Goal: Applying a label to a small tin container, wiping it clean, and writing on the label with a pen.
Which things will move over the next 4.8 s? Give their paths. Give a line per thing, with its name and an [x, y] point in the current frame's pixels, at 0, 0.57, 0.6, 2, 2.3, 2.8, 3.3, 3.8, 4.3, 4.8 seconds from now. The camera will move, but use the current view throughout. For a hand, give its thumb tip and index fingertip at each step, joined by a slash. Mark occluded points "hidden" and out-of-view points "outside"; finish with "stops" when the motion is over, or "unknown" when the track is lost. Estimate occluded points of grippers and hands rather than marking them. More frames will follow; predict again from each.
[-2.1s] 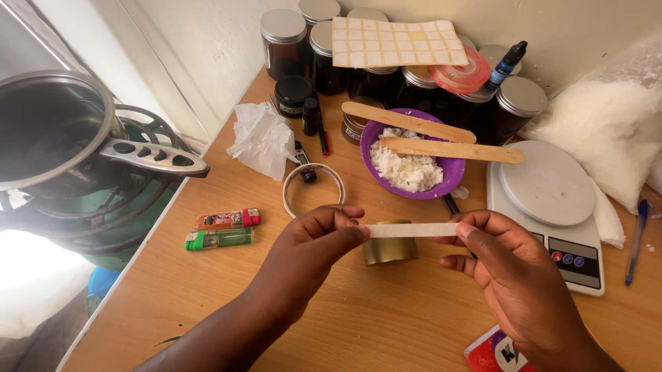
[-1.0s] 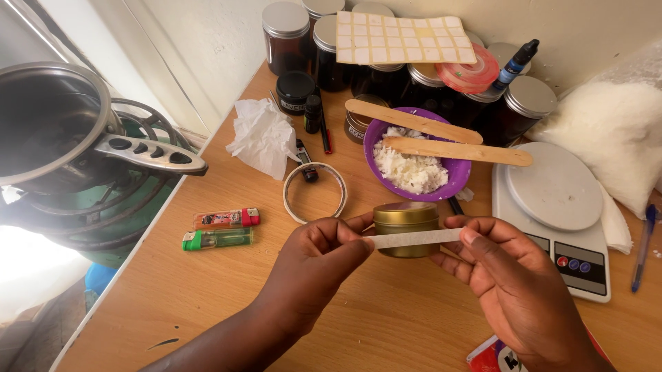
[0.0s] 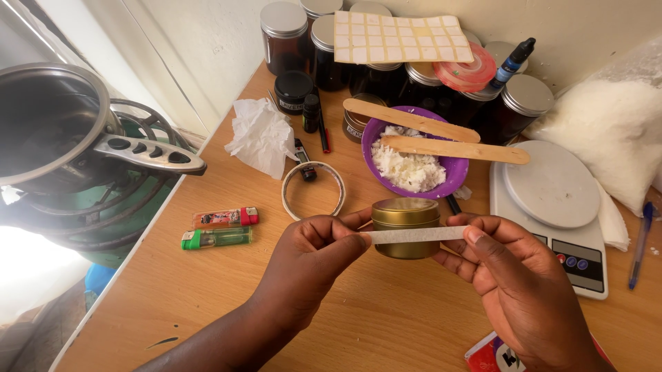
white label strip: [416, 236] [415, 236] [415, 237] [426, 247] [419, 246] [421, 241] [421, 238] [422, 240] stops
left hand: [368, 237]/[353, 251] [366, 238]/[353, 253] [366, 238]/[353, 253] [376, 243]/[375, 239] [372, 240]/[372, 246] [366, 239]/[367, 240] [362, 231]/[368, 235] [365, 236]/[364, 238] [367, 238]/[366, 238] [378, 241]/[373, 241]
right hand: [476, 231]/[456, 226] [475, 234]/[456, 226] [475, 234]/[457, 226] [491, 239]/[469, 231] [479, 236]/[457, 229] [479, 233]/[464, 231] [491, 244]/[480, 250] [491, 240]/[473, 240] [489, 245]/[469, 239] [478, 230]/[465, 236]

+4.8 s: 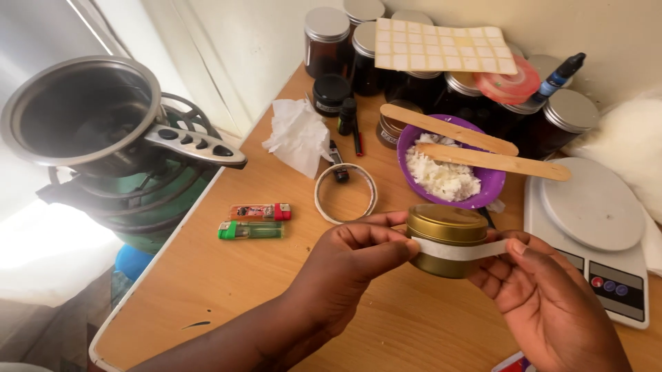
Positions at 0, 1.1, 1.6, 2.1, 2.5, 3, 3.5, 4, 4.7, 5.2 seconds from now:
small gold tin: [446, 241] [433, 235] [432, 233] [431, 235] [435, 234] [439, 243] [444, 248] [446, 255] [446, 245] [443, 238]
white label strip: [458, 252] [443, 241] [447, 244] [446, 250] [448, 246] [452, 262] [452, 269] [453, 266] [449, 244] [444, 234]
left hand: [415, 246]/[410, 246] [396, 231]/[402, 219] [394, 224]/[395, 227] [393, 225]/[388, 229] [399, 225]/[409, 209] [417, 255]/[432, 219] [423, 260]/[437, 224] [424, 260]/[441, 234] [411, 246]/[410, 240] [409, 238]/[407, 235]
right hand: [515, 244]/[501, 249] [499, 245]/[491, 250] [514, 265]/[491, 257] [513, 274]/[502, 279] [508, 264]/[497, 263] [508, 267]/[499, 263] [504, 260]/[491, 252] [498, 256]/[490, 243] [488, 238]/[460, 217] [489, 235]/[449, 213]

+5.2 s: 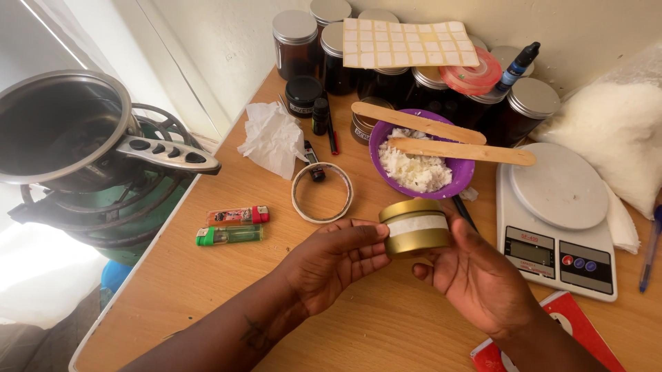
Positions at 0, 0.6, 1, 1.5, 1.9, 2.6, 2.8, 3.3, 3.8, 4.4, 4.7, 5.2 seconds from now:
small gold tin: [416, 228] [412, 234] [408, 235] [416, 230] [384, 209] [269, 122] [274, 124] [385, 215] [378, 223] [383, 205] [397, 224] [376, 203]
white label strip: [417, 224] [415, 232] [410, 232] [418, 224] [386, 197] [272, 114] [278, 115] [395, 206] [393, 201] [391, 195] [409, 228] [414, 235]
white tissue: [274, 143] [274, 143] [274, 143] [274, 143] [274, 143] [284, 156] [302, 153] [424, 232] [420, 216] [451, 207] [434, 227] [395, 223]
left hand: [383, 231]/[383, 229] [388, 240]/[369, 237] [388, 243]/[368, 240] [406, 247]/[371, 238] [382, 243]/[367, 193] [282, 159]/[245, 109] [290, 162]/[251, 114] [394, 250]/[380, 196] [385, 257]/[380, 196] [387, 240]/[368, 187] [388, 252]/[382, 208] [370, 226]/[368, 193]
right hand: [457, 222]/[422, 204] [441, 225]/[417, 216] [437, 224]/[412, 218] [446, 219]/[413, 217] [430, 220]/[392, 223] [291, 173]/[289, 167] [317, 146]/[310, 142] [419, 235]/[423, 203] [410, 253]/[390, 236] [469, 204]/[465, 188] [445, 237]/[414, 201] [369, 278]/[369, 228]

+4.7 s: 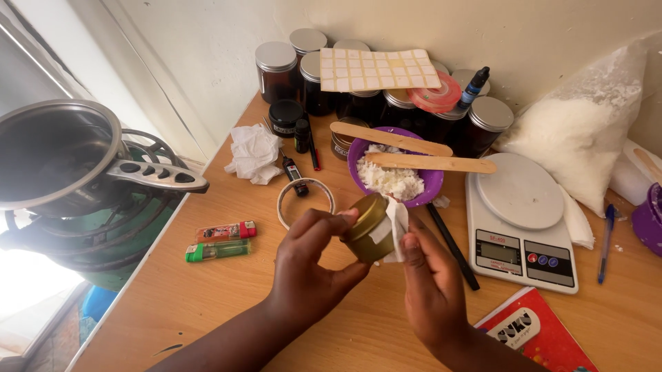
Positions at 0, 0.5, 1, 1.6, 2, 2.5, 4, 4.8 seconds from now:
small gold tin: [370, 228] [351, 211] [373, 238] [346, 228] [363, 232] [362, 235] [351, 210] [309, 182]
white label strip: [381, 231] [385, 238] [389, 244] [340, 240] [363, 239] [355, 243] [339, 222] [297, 188]
white tissue: [397, 227] [366, 227] [397, 213] [358, 229] [390, 213] [389, 222] [401, 237] [338, 285]
left hand: [364, 255]/[355, 215] [347, 233]/[343, 203] [363, 263]/[359, 223] [362, 252]/[344, 213] [366, 253]/[356, 214] [360, 257]/[359, 211] [346, 235]/[339, 189] [317, 208]/[298, 172]
right hand: [410, 236]/[384, 207] [348, 281]/[345, 234] [413, 228]/[384, 216] [349, 268]/[362, 208] [398, 248]/[387, 266] [355, 258]/[358, 216] [404, 218]/[396, 208] [352, 297]/[333, 263]

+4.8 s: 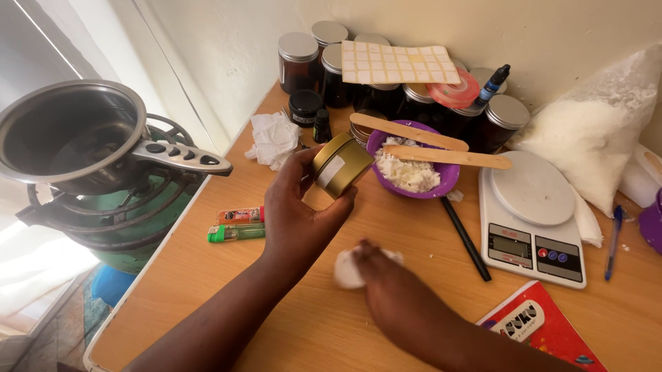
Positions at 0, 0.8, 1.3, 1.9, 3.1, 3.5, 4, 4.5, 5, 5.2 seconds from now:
white tissue: [360, 268] [351, 308] [434, 251] [440, 238] [450, 202] [471, 193] [467, 254] [462, 236] [497, 218] [496, 205]
right hand: [370, 282]/[352, 248] [367, 325]/[342, 330] [457, 273]/[428, 269] [462, 251]/[428, 248] [460, 202]/[457, 205] [468, 193]/[460, 189] [474, 263]/[459, 250] [463, 234]/[457, 232] [506, 211]/[497, 200] [510, 206]/[504, 191]

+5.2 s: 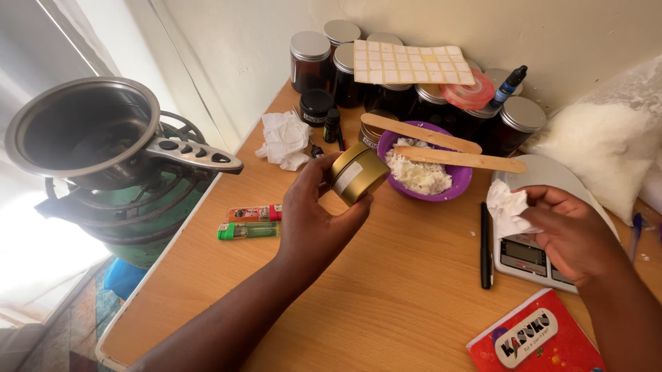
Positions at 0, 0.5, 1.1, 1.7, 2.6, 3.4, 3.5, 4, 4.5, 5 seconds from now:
small gold tin: [359, 174] [358, 173] [358, 173] [361, 174] [358, 172] [358, 171] [356, 170] [360, 174] [366, 179] [372, 187]
white label strip: [349, 177] [347, 177] [347, 176] [350, 179] [347, 176] [346, 174] [345, 174] [348, 178] [355, 181] [362, 188]
white tissue: [509, 210] [469, 268] [481, 213] [468, 230] [463, 218] [426, 208] [428, 213] [439, 239] [649, 211] [656, 232]
black pen: [485, 246] [478, 258] [386, 259] stops
left hand: [366, 197]/[353, 163] [365, 197]/[353, 163] [364, 196]/[352, 162] [367, 199]/[354, 163] [365, 196]/[351, 160] [373, 194]/[346, 155] [369, 194]/[344, 154] [373, 198]/[346, 158] [376, 200]/[356, 174] [374, 211]/[364, 173]
right hand: [523, 211]/[517, 195] [472, 274]/[460, 269] [490, 219]/[473, 207] [472, 238]/[459, 230] [471, 212]/[455, 207] [435, 224]/[423, 221] [421, 222]/[409, 215] [439, 250]/[429, 247] [636, 208]/[645, 205] [433, 262]/[413, 237]

